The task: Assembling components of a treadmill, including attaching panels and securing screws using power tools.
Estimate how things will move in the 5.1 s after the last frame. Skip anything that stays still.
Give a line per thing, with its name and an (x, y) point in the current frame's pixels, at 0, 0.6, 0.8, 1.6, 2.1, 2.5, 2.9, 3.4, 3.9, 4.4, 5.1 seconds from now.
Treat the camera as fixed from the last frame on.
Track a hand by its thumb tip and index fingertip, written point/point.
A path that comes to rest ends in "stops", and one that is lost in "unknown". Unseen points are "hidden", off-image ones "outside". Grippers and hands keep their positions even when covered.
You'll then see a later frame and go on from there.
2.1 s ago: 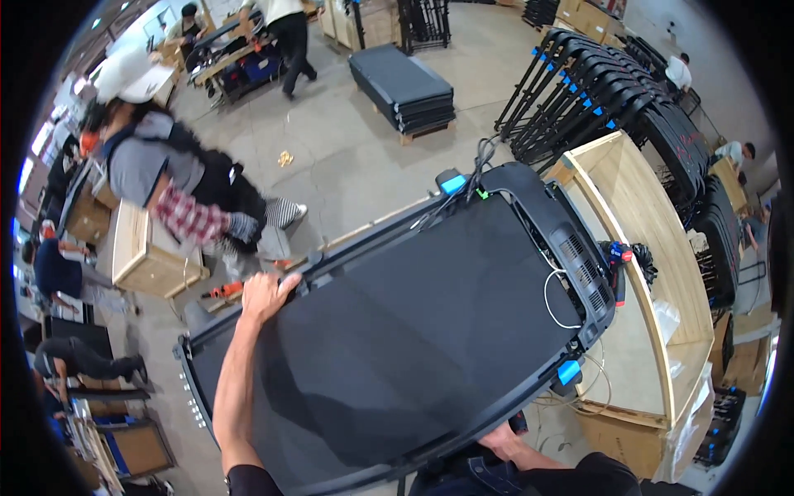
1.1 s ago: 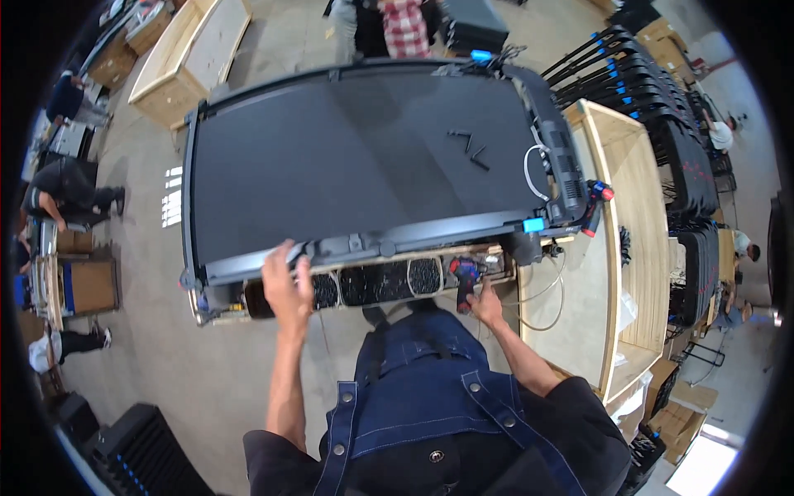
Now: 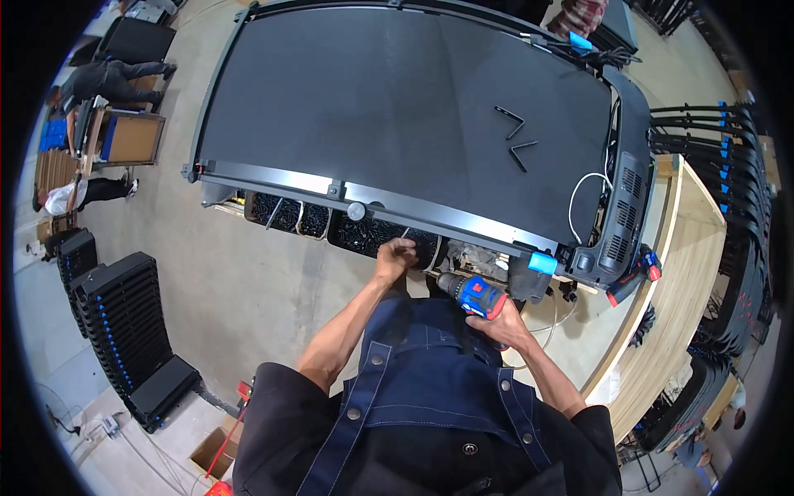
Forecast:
blue and red cordless drill: (478, 295) (480, 294) (475, 299) (555, 305) (578, 303) (575, 306) (568, 273) (565, 257) (551, 260) (555, 250) (560, 239)
black L-shaped bracket: (516, 153) (516, 153) (516, 153) (520, 147) (489, 220) (521, 232) (519, 225) (518, 227) stops
small black screw: hidden (418, 259) (415, 261) (535, 226) (561, 231) (547, 242) hidden hidden hidden hidden hidden
left hand: (417, 253)/(415, 244) (403, 248)/(411, 247) (402, 245)/(410, 245) (518, 166)/(499, 154) (485, 221)/(475, 215) (512, 223)/(515, 217) (513, 220)/(517, 211) (513, 220)/(516, 216) (518, 224)/(518, 222) (487, 265)/(491, 254) (422, 251)/(423, 243)
right hand: (471, 321)/(475, 301) (464, 321)/(469, 302) (463, 325)/(470, 304) (527, 316)/(537, 305) (555, 315)/(566, 295) (555, 324)/(559, 307) (564, 303)/(572, 293) (565, 293)/(570, 275) (564, 284)/(568, 254) (577, 275)/(572, 252) (577, 264)/(576, 242)

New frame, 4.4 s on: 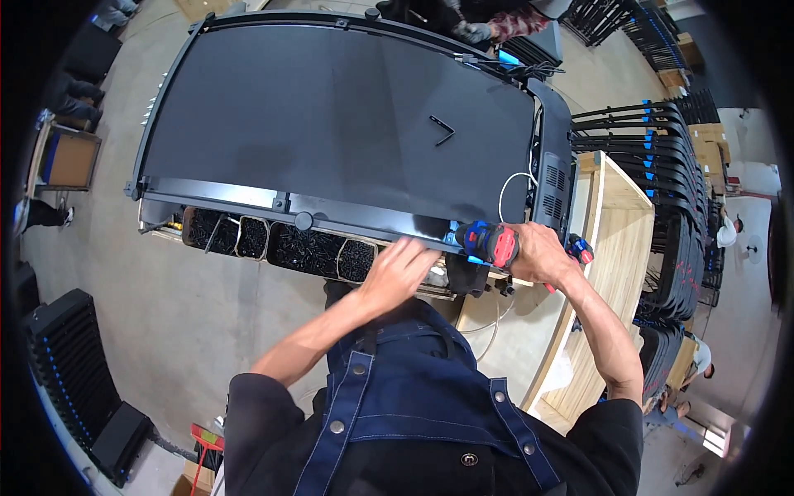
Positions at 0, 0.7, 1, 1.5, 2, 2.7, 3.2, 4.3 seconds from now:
blue and red cordless drill: (489, 244) (492, 234) (516, 264) (459, 302) (468, 307) (513, 278) (502, 253) (501, 253)
small black screw: hidden hidden hidden (374, 271) (403, 283) (447, 245) hidden hidden
left hand: (427, 266)/(430, 255) (357, 266)/(357, 259) (352, 268)/(354, 264) (363, 268)/(366, 263) (389, 276)/(399, 279) (461, 263)/(472, 271) (460, 253)/(471, 261) (518, 264)/(512, 230)
right hand: (514, 262)/(506, 243) (513, 252)/(509, 234) (521, 290)/(521, 263) (454, 328)/(458, 307) (456, 336)/(458, 314) (498, 307)/(503, 285) (507, 281)/(509, 257) (513, 268)/(505, 246)

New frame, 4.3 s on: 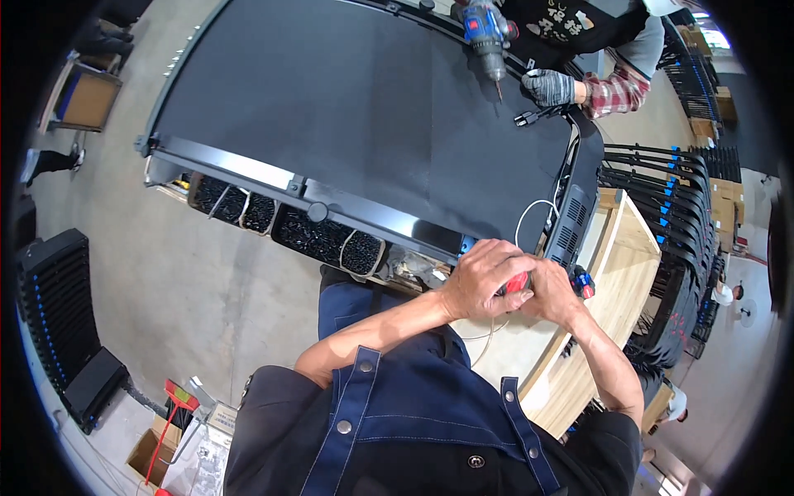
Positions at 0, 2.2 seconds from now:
left hand: (528, 298)/(531, 263) (323, 229)/(340, 214)
right hand: (520, 296)/(517, 273) (418, 255)/(415, 250)

